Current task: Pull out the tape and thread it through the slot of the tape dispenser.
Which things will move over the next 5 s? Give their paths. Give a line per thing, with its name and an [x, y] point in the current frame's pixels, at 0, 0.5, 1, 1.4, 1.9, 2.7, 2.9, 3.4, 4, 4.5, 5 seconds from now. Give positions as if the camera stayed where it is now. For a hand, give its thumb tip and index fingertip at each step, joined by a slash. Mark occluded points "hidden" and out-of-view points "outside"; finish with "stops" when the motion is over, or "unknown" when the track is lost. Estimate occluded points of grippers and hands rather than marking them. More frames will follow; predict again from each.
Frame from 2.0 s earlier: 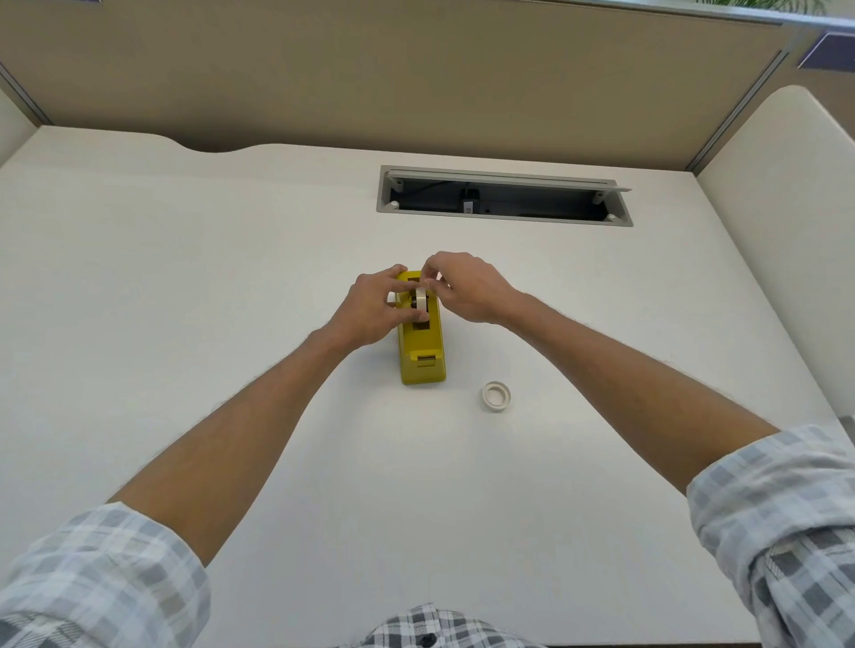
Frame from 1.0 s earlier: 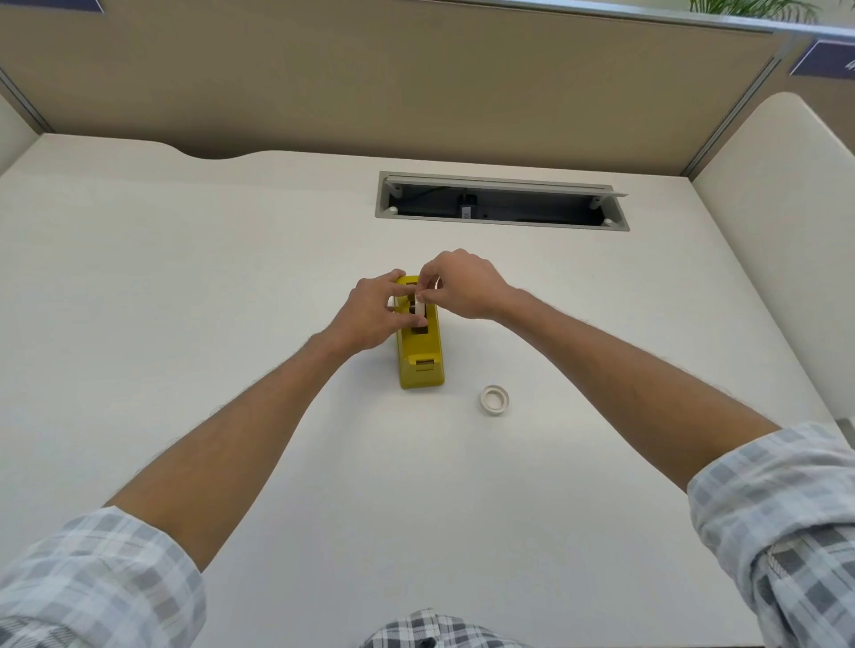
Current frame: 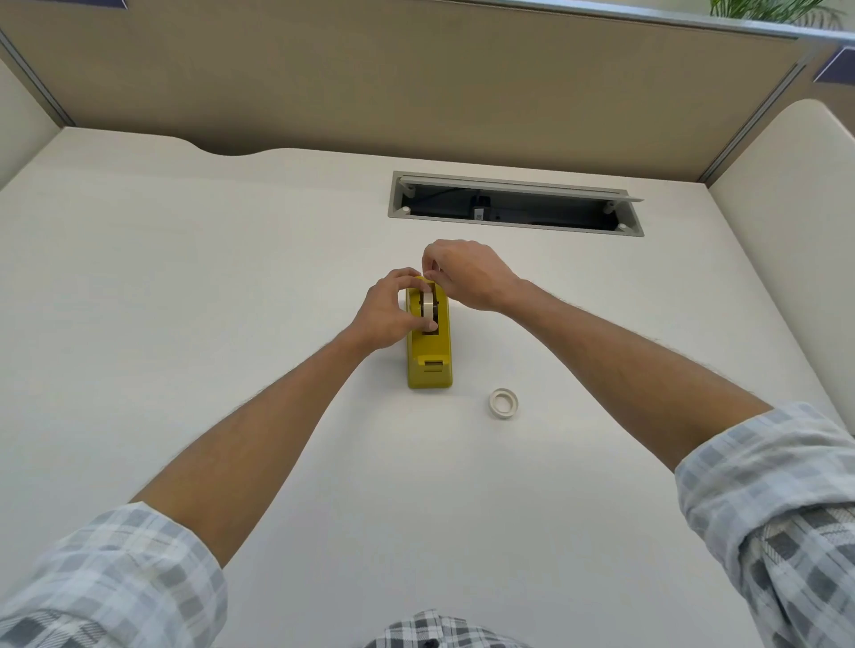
roll of clear tape: [427, 306] [428, 306] [428, 309] [431, 312] [433, 313] [434, 316] [434, 315] [435, 316] [439, 322] stops
left hand: [438, 327]/[428, 293] [439, 329]/[428, 294] [429, 314]/[428, 295] [431, 327]/[431, 297] [437, 331]/[435, 296] [417, 347]/[427, 293] [408, 344]/[421, 295] [411, 344]/[420, 298] [413, 347]/[423, 333] [415, 345]/[428, 324] [411, 338]/[428, 324]
right hand: [426, 272]/[427, 268] [430, 269]/[430, 267] [432, 288]/[431, 285] [439, 309]/[438, 309] [447, 324]/[445, 325] [445, 319]/[441, 320] [445, 323]/[441, 324] [443, 345]/[442, 349] [454, 387]/[443, 387] [449, 392]/[442, 398] [449, 396]/[441, 404]

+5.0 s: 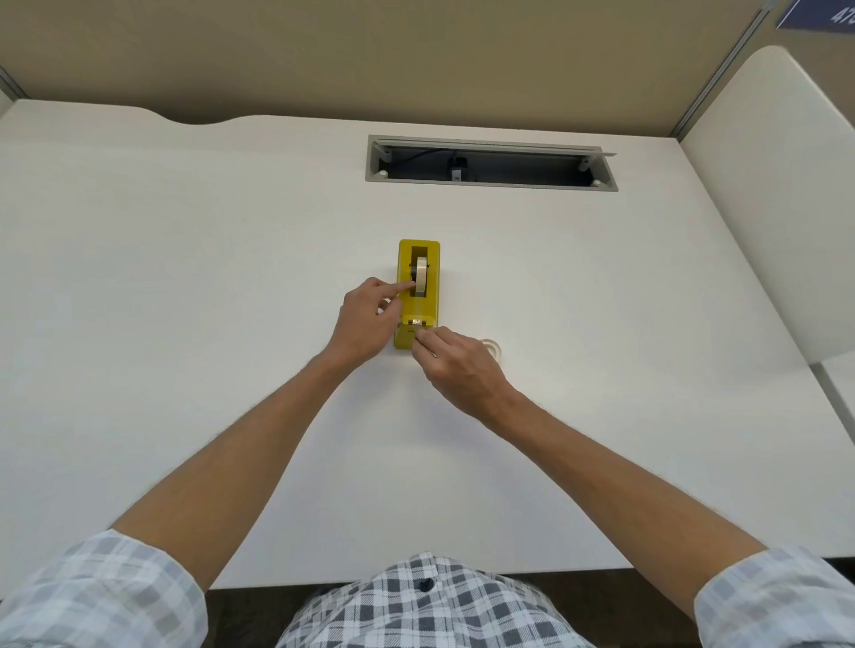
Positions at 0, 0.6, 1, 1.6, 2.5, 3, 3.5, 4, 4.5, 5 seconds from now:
small white tape ring: [489, 351] [489, 351] [489, 351] [489, 351] [489, 351] [489, 351] [489, 351] [489, 351] [489, 354] [519, 323]
left hand: [395, 294]/[411, 280] [411, 326]/[413, 292] [416, 328]/[414, 293] [414, 334]/[411, 292] [404, 339]/[393, 291] [387, 313]/[387, 294] [394, 325]/[393, 312] [391, 335]/[392, 326] [383, 350]/[379, 336] [368, 357]/[365, 335]
right hand: [434, 346]/[427, 354] [425, 336]/[425, 338] [431, 339]/[429, 343] [426, 339]/[438, 330] [443, 314]/[443, 309] [447, 319]/[457, 325] [453, 329]/[462, 333] [482, 333]/[488, 337] [479, 367]/[498, 345] [514, 332]/[529, 320]

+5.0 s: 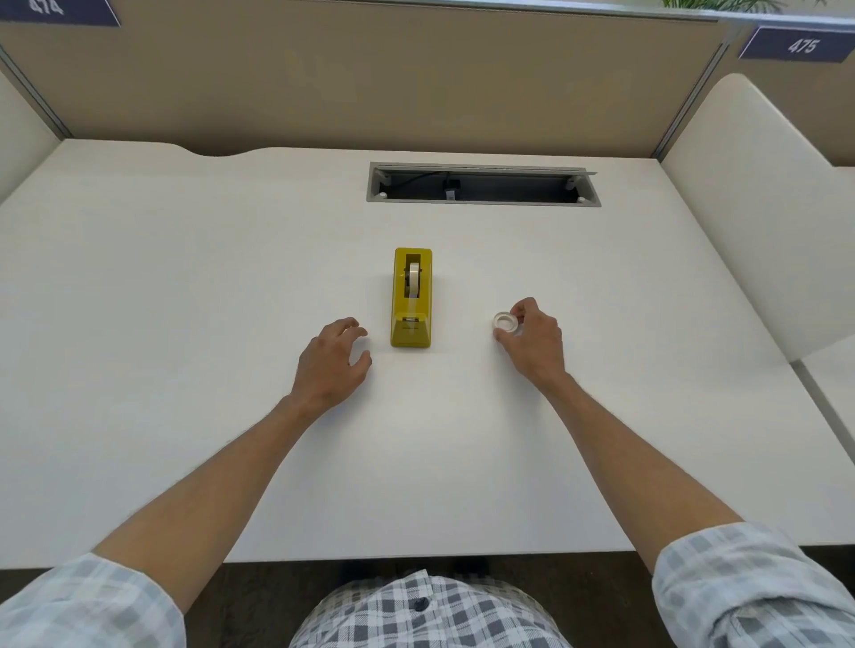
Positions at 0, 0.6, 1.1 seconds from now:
right hand: [500, 331]/[514, 321] [500, 332]/[505, 329] [512, 329]/[517, 349]

